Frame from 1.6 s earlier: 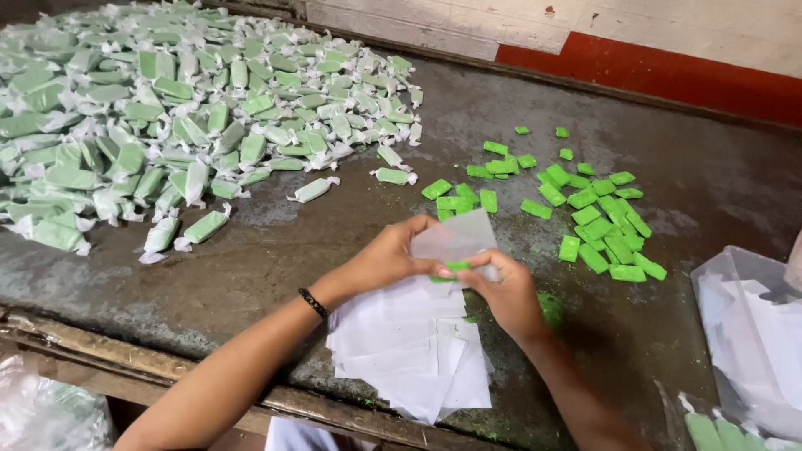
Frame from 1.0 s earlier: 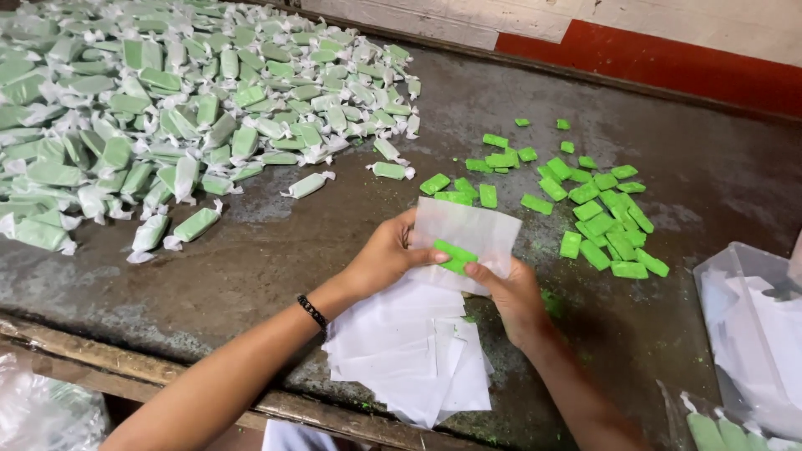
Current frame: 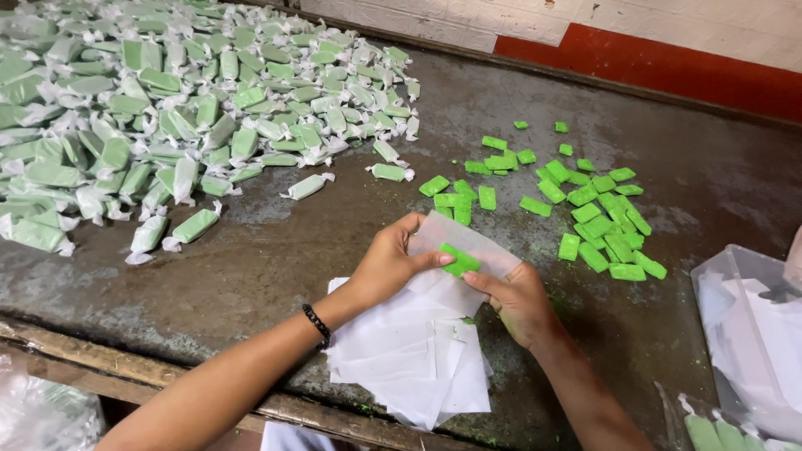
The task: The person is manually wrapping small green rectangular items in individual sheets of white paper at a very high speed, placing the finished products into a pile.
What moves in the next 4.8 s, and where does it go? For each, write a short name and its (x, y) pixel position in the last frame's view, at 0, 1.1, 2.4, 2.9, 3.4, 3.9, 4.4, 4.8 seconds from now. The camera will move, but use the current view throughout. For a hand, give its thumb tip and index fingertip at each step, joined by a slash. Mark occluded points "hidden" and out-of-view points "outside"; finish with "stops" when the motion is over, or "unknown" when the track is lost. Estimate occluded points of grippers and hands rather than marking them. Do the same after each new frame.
green rectangular candy: (459, 261) (469, 270) (471, 259) (465, 268) (471, 258) (456, 278) (468, 263) (478, 276)
white wrapping paper sheet: (459, 256) (462, 266) (476, 258) (465, 266) (474, 259) (458, 266) (468, 263) (478, 276)
left hand: (456, 260)/(445, 233) (459, 268)/(450, 241) (452, 270)/(453, 249) (459, 270)/(465, 260) (452, 289)/(465, 226) (471, 270)/(460, 259) (469, 284)/(473, 248) (483, 290)/(467, 293)
right hand: (459, 275)/(461, 256) (440, 282)/(461, 269) (485, 260)/(491, 266) (478, 276)/(474, 270) (494, 258)/(483, 260) (474, 273)/(485, 229) (500, 258)/(495, 257) (506, 258)/(519, 258)

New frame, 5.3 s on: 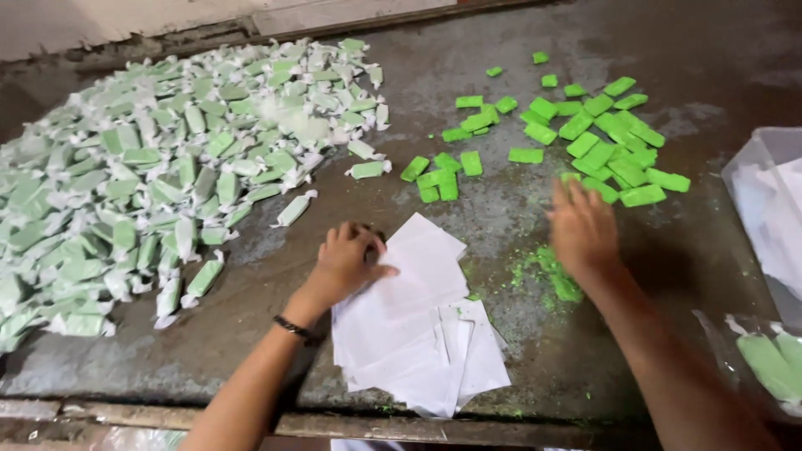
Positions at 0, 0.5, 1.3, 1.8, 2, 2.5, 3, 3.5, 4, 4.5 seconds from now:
green rectangular candy: (378, 239) (299, 227) stops
white wrapping paper sheet: (378, 239) (299, 227) stops
green rectangular candy: (569, 183) (563, 198) (490, 231) (433, 253) (438, 243) (462, 234) (449, 230) (442, 239) (434, 233) (439, 240)
white wrapping paper sheet: (420, 266) (425, 264) (419, 256) (418, 255) (424, 248) (424, 245) (445, 232) (444, 238) (441, 229) (444, 242)
left hand: (397, 275)/(381, 255) (400, 259)/(394, 258) (383, 224)/(378, 224) (398, 224)/(400, 221) (415, 228)/(401, 216) (386, 228)/(367, 226) (431, 243)/(413, 199) (428, 247)/(416, 201) (419, 237)/(404, 197) (422, 237)/(422, 225)
right hand: (546, 212)/(553, 182) (550, 212)/(558, 203) (492, 239)/(490, 233) (447, 249)/(446, 246) (452, 242)/(451, 239) (471, 231)/(473, 222) (463, 230)/(464, 222) (457, 237)/(472, 195) (471, 229)/(478, 234) (467, 242)/(463, 252)

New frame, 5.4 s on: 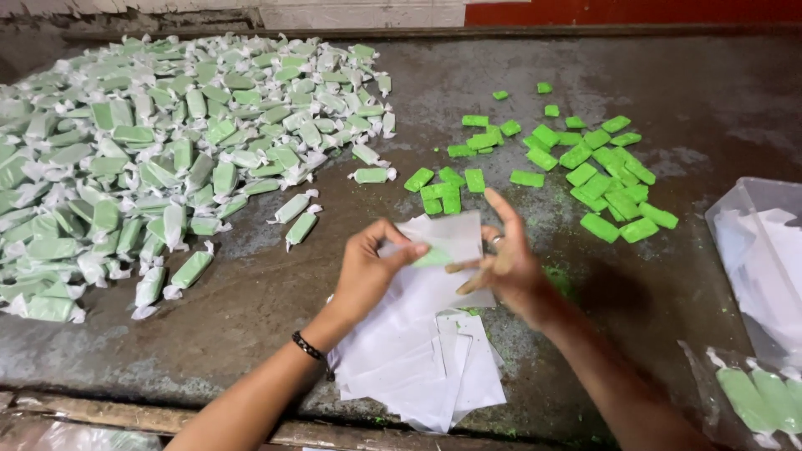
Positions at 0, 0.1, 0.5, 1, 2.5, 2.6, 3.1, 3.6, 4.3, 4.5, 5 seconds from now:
green rectangular candy: (432, 256) (441, 270) (463, 268) (464, 255) hidden hidden hidden hidden hidden hidden hidden
white wrapping paper sheet: (439, 254) (447, 261) (455, 267) (464, 255) hidden hidden hidden hidden hidden hidden hidden
green rectangular candy: (599, 227) (599, 227) (599, 227) (599, 227) (451, 263) (451, 267) (446, 263) (454, 257) (439, 259) (451, 278) (454, 281)
white wrapping paper sheet: hidden hidden (418, 239) (418, 239) (433, 263) (443, 268) (446, 263) (456, 258) (439, 248) (449, 265) (453, 276)
left hand: (431, 251)/(415, 249) (445, 267)/(431, 259) (452, 278)/(457, 254) (445, 270)/(452, 252) (443, 271)/(434, 224) (438, 270)/(431, 224) (434, 267)/(425, 223) (402, 247)/(404, 205) (444, 254)/(426, 240) (447, 272)/(429, 218) (447, 273)/(447, 259)
right hand: (463, 270)/(486, 197) (450, 279)/(492, 200) (469, 261)/(470, 254) (490, 243)/(488, 242) (457, 266)/(488, 210) (473, 260)/(465, 240) (491, 243)/(473, 227) (476, 265)/(474, 256) (472, 253)/(474, 252) (462, 272)/(482, 214) (468, 271)/(461, 258)

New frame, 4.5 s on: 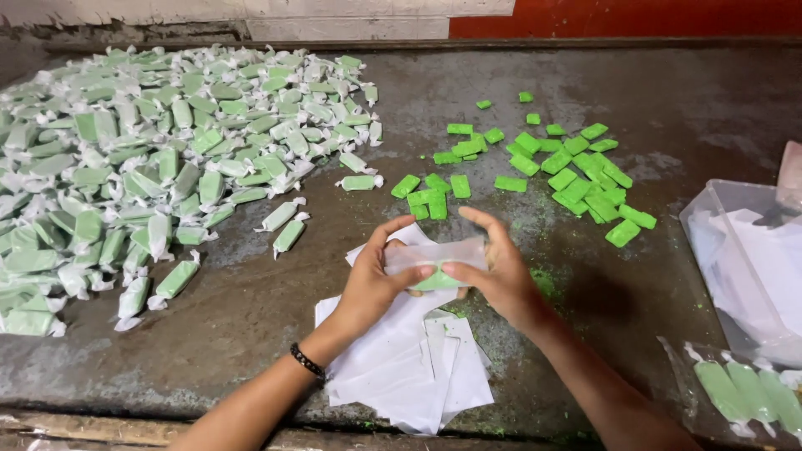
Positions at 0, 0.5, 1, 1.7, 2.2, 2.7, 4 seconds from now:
green rectangular candy: (437, 278) (440, 280) (437, 259) (451, 269) (449, 258) (456, 258) (421, 282)
white wrapping paper sheet: (436, 266) (440, 276) (437, 259) (451, 269) (449, 258) (457, 258) (419, 282)
left hand: (434, 273)/(416, 220) (434, 274)/(434, 260) (433, 272)/(431, 252) (445, 297)/(439, 298) (438, 277)/(425, 277) (443, 302)/(412, 207) (423, 283)/(430, 266)
right hand: (449, 273)/(467, 216) (455, 271)/(447, 259) (460, 260)/(456, 256) (472, 248)/(481, 241) (452, 267)/(451, 252) (457, 262)/(456, 234) (457, 284)/(462, 316)

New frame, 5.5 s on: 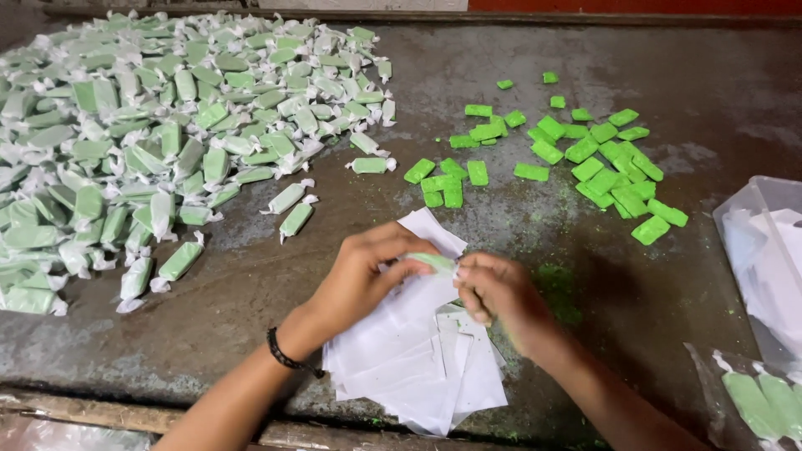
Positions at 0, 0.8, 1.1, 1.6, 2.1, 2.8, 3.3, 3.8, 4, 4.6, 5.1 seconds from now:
green rectangular candy: (650, 229) (619, 223) (518, 226) (515, 227) (465, 249) (446, 249) (448, 254) (462, 251) (443, 266) (456, 271) (459, 255)
white wrapping paper sheet: hidden (417, 265) (417, 265) (420, 239) (453, 273) (447, 247) (451, 260) (461, 257) (459, 265) (449, 273) (459, 254)
left hand: (435, 268)/(444, 250) (394, 247)/(370, 232) (383, 243)/(376, 238) (392, 234)/(389, 230) (409, 233)/(395, 261) (437, 253)/(428, 223) (436, 258)/(425, 227) (430, 266)/(438, 215) (445, 263)/(435, 257) (460, 299)/(459, 262) (446, 273)/(446, 252)
right hand: (461, 272)/(455, 283) (599, 235)/(606, 229) (531, 219)/(530, 216) (531, 216)/(533, 220) (490, 236)/(480, 235) (479, 246)/(479, 222) (470, 259)/(477, 239) (478, 256)/(481, 240) (467, 257)/(459, 232) (469, 260)/(467, 254) (491, 247)/(491, 243)

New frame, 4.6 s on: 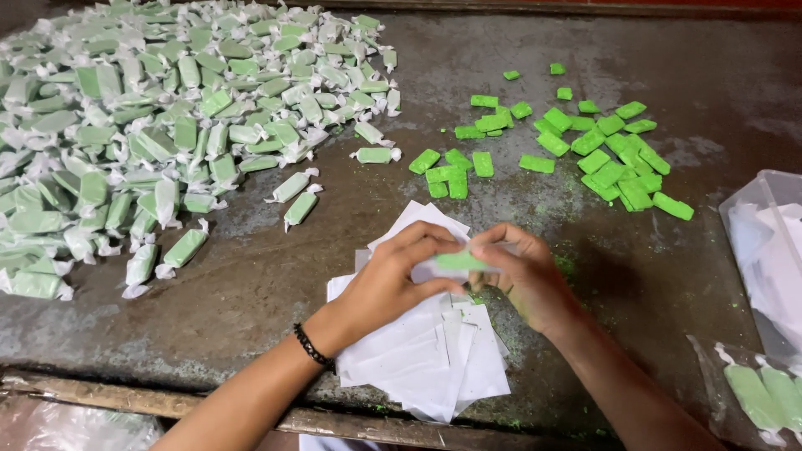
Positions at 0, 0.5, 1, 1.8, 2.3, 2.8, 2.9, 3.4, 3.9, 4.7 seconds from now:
green rectangular candy: (461, 261) (464, 244) (456, 246) hidden hidden hidden hidden hidden hidden hidden
white wrapping paper sheet: (454, 263) (464, 244) (456, 246) hidden hidden hidden hidden hidden hidden hidden
green rectangular candy: (536, 164) (536, 164) (536, 164) (527, 201) (466, 229) (449, 246) (448, 242) (443, 241) (440, 246) (441, 249)
white wrapping paper sheet: hidden (425, 249) (425, 249) (425, 249) (408, 232) (444, 240) (449, 240) (443, 232) (447, 249) (449, 241)
left hand: (465, 288)/(465, 251) (451, 262)/(451, 241) (442, 252)/(452, 255) (373, 247)/(348, 220) (392, 229)/(385, 225) (440, 267)/(438, 210) (440, 263)/(437, 210) (437, 254)/(429, 207) (436, 256)/(430, 209) (434, 247)/(435, 202)
right hand: (474, 251)/(472, 245) (496, 238)/(496, 234) (487, 229)/(484, 225) (538, 194)/(532, 198) (489, 240)/(481, 219) (475, 237)/(466, 244) (474, 238)/(464, 244) (452, 253)/(454, 259) (459, 246)/(456, 247) (460, 238)/(459, 247)

